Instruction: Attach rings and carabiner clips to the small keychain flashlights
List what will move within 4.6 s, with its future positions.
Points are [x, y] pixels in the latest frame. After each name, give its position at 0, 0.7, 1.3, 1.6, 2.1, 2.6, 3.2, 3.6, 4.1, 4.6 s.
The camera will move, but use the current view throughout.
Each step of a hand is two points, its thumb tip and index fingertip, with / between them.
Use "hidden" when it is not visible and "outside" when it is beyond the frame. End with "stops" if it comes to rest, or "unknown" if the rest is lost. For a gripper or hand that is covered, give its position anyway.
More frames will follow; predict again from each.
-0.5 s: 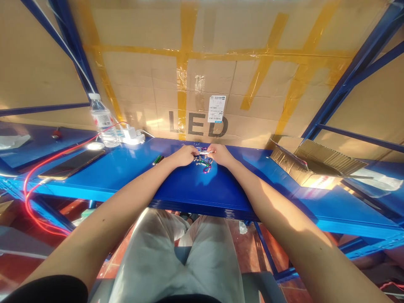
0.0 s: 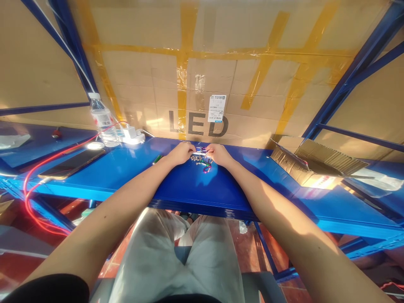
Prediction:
left hand: [191, 151]/[196, 154] [189, 153]/[189, 154] [188, 152]/[189, 152] [187, 150]/[189, 150] [175, 143]/[179, 144] [169, 157]/[169, 157] [172, 156]/[175, 155] [171, 156]/[175, 155] [180, 157]/[183, 157] [180, 164]/[182, 159]

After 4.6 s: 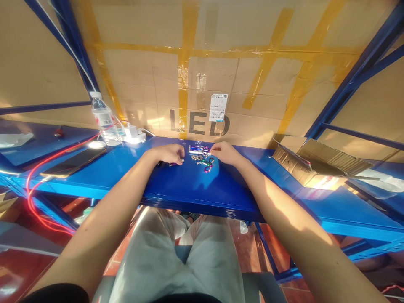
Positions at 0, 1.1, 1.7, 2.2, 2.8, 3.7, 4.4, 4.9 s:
left hand: [181, 164]/[183, 158] [200, 152]/[197, 149] [201, 160]/[201, 160] [199, 162]/[200, 163] [196, 165]/[198, 164] [202, 151]/[203, 151] [206, 152]/[208, 151] [206, 152]/[209, 150]
right hand: [213, 152]/[211, 155] [203, 160]/[202, 160] [206, 155]/[211, 154] [207, 157]/[212, 155] [204, 161]/[208, 158] [204, 157]/[206, 159] [206, 153]/[210, 155] [206, 153]/[206, 153]

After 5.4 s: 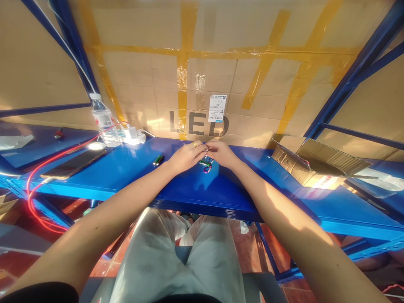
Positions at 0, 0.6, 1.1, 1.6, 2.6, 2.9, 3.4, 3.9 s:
left hand: [205, 152]/[208, 151] [204, 153]/[205, 154] [204, 152]/[205, 152] [187, 152]/[191, 153] [189, 159]/[190, 161] [189, 160]/[189, 161] [188, 163]/[186, 163] [199, 150]/[200, 149]
right hand: [205, 153]/[206, 154] [205, 154]/[202, 152] [205, 154]/[204, 154] [202, 152]/[202, 152] [204, 162]/[199, 161] [203, 163]/[202, 162] [204, 163]/[203, 162] [205, 160]/[205, 160]

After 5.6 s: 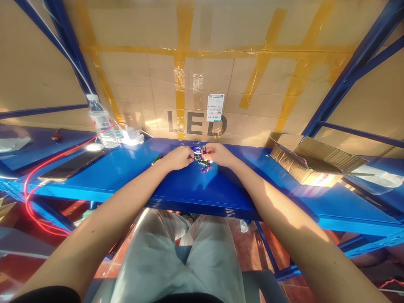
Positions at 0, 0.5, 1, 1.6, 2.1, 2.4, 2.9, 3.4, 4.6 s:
left hand: [191, 159]/[192, 162] [193, 162]/[192, 162] [192, 163]/[192, 161] [202, 153]/[202, 154] [202, 154]/[203, 153] [204, 149]/[201, 149] [192, 136]/[194, 137] [197, 147]/[198, 146] [200, 151]/[202, 153]
right hand: [202, 158]/[207, 155] [203, 158]/[206, 156] [204, 158]/[205, 156] [204, 158]/[206, 157] [202, 158]/[206, 157] [201, 158]/[202, 155] [211, 153]/[204, 154] [208, 147]/[207, 147] [205, 151]/[206, 151]

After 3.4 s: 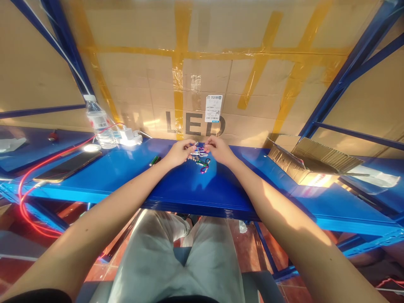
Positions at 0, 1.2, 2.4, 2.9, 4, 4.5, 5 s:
left hand: [196, 147]/[197, 147] [199, 152]/[200, 154] [199, 154]/[201, 155] [199, 151]/[199, 155] [200, 150]/[204, 152] stops

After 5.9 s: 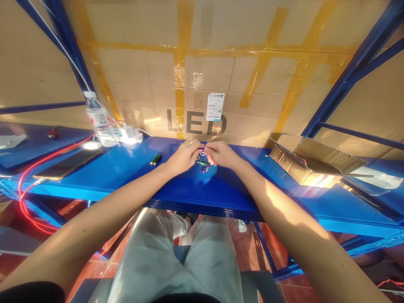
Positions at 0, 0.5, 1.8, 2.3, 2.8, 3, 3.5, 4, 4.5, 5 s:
purple keychain flashlight: [202, 150] [205, 152] [194, 146] [198, 148] [198, 148] [198, 148] [197, 148] stops
pink carabiner clip: [205, 169] [205, 169] [203, 170] [201, 168] [205, 151] [203, 154] [196, 163] [196, 162] [205, 150] [201, 154]
left hand: [200, 148]/[204, 151] [203, 152]/[207, 156] [191, 143]/[193, 142] [192, 143]/[194, 144] [197, 147]/[202, 148] [194, 147]/[199, 148] [191, 159]/[192, 160] [192, 161]/[193, 163] [191, 150]/[191, 148] [197, 151]/[199, 146]
right hand: [206, 151]/[210, 157] [204, 150]/[213, 154] [208, 171]/[209, 172] [198, 170]/[207, 173] [208, 151]/[205, 151] [204, 156]/[204, 158] [200, 162]/[201, 167] [202, 162]/[200, 165] [205, 149]/[205, 150] [198, 154]/[200, 155]

